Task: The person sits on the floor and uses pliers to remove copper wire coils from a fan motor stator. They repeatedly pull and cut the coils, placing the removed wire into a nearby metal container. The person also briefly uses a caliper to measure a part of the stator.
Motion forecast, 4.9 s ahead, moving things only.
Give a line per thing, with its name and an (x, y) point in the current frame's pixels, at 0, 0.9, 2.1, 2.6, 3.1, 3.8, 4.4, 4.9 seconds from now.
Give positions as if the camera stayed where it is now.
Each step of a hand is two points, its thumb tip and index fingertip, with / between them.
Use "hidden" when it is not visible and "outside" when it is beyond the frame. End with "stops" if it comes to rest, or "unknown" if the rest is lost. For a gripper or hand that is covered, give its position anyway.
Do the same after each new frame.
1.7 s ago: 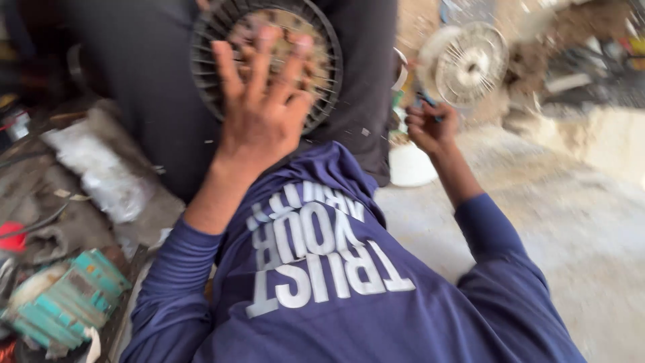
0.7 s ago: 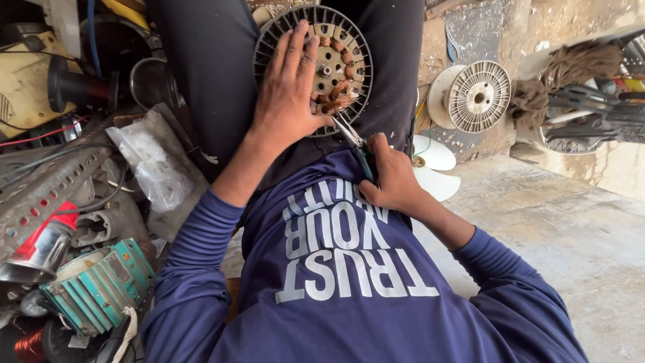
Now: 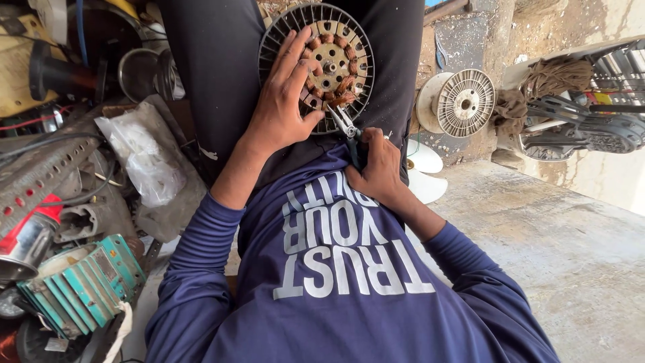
blue-handled pliers: (350, 133) (350, 124) (422, 113) (441, 102) (357, 124) (358, 122) (455, 101) (437, 115)
fan motor stator with copper coils: (326, 68) (320, 71) (309, 69) (336, 70) (332, 77) (328, 78) (334, 69) (328, 68)
black ribbed plastic spool: (316, 69) (309, 78) (301, 72) (332, 65) (323, 75) (321, 77) (330, 65) (325, 65)
copper wire coil: (343, 93) (339, 92) (413, 99) hidden hidden hidden hidden hidden
left hand: (325, 111)/(317, 72) (318, 115)/(311, 107) (334, 105)/(318, 85) (354, 118)/(345, 67) (335, 131)/(338, 36) (331, 128)/(345, 51) (358, 119)/(340, 78) (349, 90)/(339, 94)
right hand: (354, 164)/(364, 134) (359, 163)/(344, 136) (427, 125)/(417, 117) (433, 128)/(434, 102) (365, 162)/(371, 123) (378, 167)/(360, 145) (459, 121)/(448, 109) (442, 122)/(433, 117)

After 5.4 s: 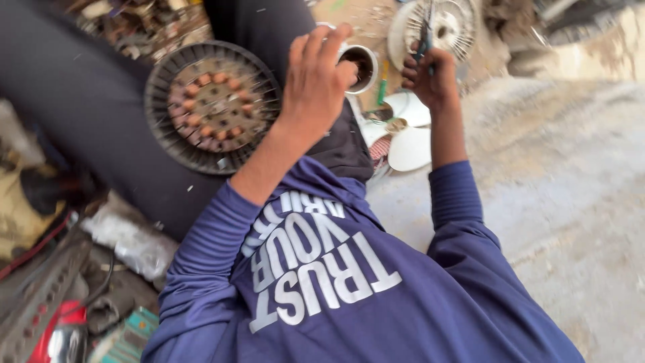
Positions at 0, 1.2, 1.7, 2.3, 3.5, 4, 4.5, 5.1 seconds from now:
blue-handled pliers: (424, 40) (284, 129) (278, 144) (268, 149) (371, 101) (318, 133) (268, 171) (259, 147)
fan motor stator with copper coils: (212, 107) (204, 122) (206, 123) (210, 120) (212, 124) (208, 123) (213, 117) (212, 115)
black ribbed plastic spool: (214, 107) (194, 125) (197, 126) (202, 123) (201, 124) (199, 123) (204, 119) (208, 117)
left hand: (348, 76)/(343, 73) (189, 99)/(191, 68) (193, 97)/(198, 72) (205, 93)/(207, 71) (196, 99)/(195, 73) (198, 92)/(201, 65) (197, 87)/(203, 67) (178, 87)/(184, 62)
right hand: (426, 58)/(416, 50) (327, 154)/(295, 149) (308, 171)/(282, 156) (288, 170)/(283, 149) (379, 110)/(372, 105) (350, 168)/(327, 153) (291, 201)/(273, 178) (282, 172)/(282, 153)

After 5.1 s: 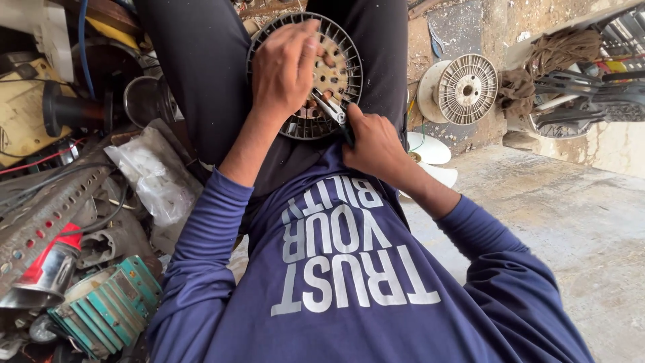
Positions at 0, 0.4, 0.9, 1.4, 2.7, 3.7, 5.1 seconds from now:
blue-handled pliers: (338, 116) (338, 117) (343, 108) (340, 108) (396, 89) (446, 87) (339, 120)
fan motor stator with copper coils: (309, 75) (302, 73) (309, 72) (303, 70) (307, 72) (323, 62) (313, 71)
black ribbed plastic spool: (304, 76) (299, 74) (307, 72) (298, 72) (303, 73) (316, 61) (309, 73)
copper wire coil: hidden hidden (322, 78) (320, 86) (398, 64) hidden hidden
left hand: (308, 34)/(312, 19) (295, 35)/(294, 14) (296, 33)/(294, 14) (302, 39)/(295, 19) (303, 39)/(297, 19) (333, 65)/(330, 67) (326, 27)/(325, 17)
right hand: (350, 145)/(357, 126) (349, 151)/(340, 135) (370, 132)/(351, 125) (356, 142)/(339, 125) (391, 126)/(389, 94) (444, 109)/(441, 98) (341, 143)/(352, 130)

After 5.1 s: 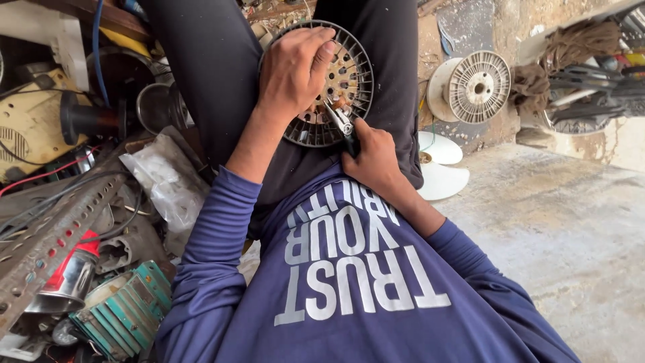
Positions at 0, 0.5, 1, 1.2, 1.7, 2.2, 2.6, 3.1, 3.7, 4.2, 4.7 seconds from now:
blue-handled pliers: (345, 127) (352, 129) (352, 116) (354, 122) (354, 114) (380, 101) (454, 72) (437, 114) (368, 140) (364, 139) (351, 141)
fan motor stator with copper coils: (319, 82) (317, 81) (315, 78) (313, 77) (320, 81) (323, 81) (323, 75) (336, 72) (330, 75) (323, 76) (322, 79)
black ribbed plastic spool: (314, 84) (311, 82) (307, 82) (306, 83) (313, 84) (316, 82) (314, 75) (328, 68) (322, 77) (314, 78) (315, 81)
copper wire coil: (341, 103) (346, 98) (343, 92) (345, 91) (352, 87) (357, 77) (440, 48) hidden hidden hidden hidden
left hand: (331, 39)/(329, 28) (324, 40)/(323, 28) (323, 46)/(312, 28) (322, 44)/(313, 28) (327, 46)/(316, 26) (331, 47)/(324, 26) (332, 48)/(324, 30) (355, 54)/(345, 25) (351, 58)/(351, 33) (344, 49)/(344, 36) (344, 49)/(341, 39)
right hand: (347, 150)/(358, 137) (366, 157)/(355, 147) (382, 138)/(367, 135) (358, 152)/(349, 140) (363, 146)/(366, 111) (400, 146)/(373, 122) (463, 110)/(444, 87) (442, 117)/(430, 116) (401, 179)/(364, 158) (399, 177)/(365, 156) (367, 181)/(348, 155)

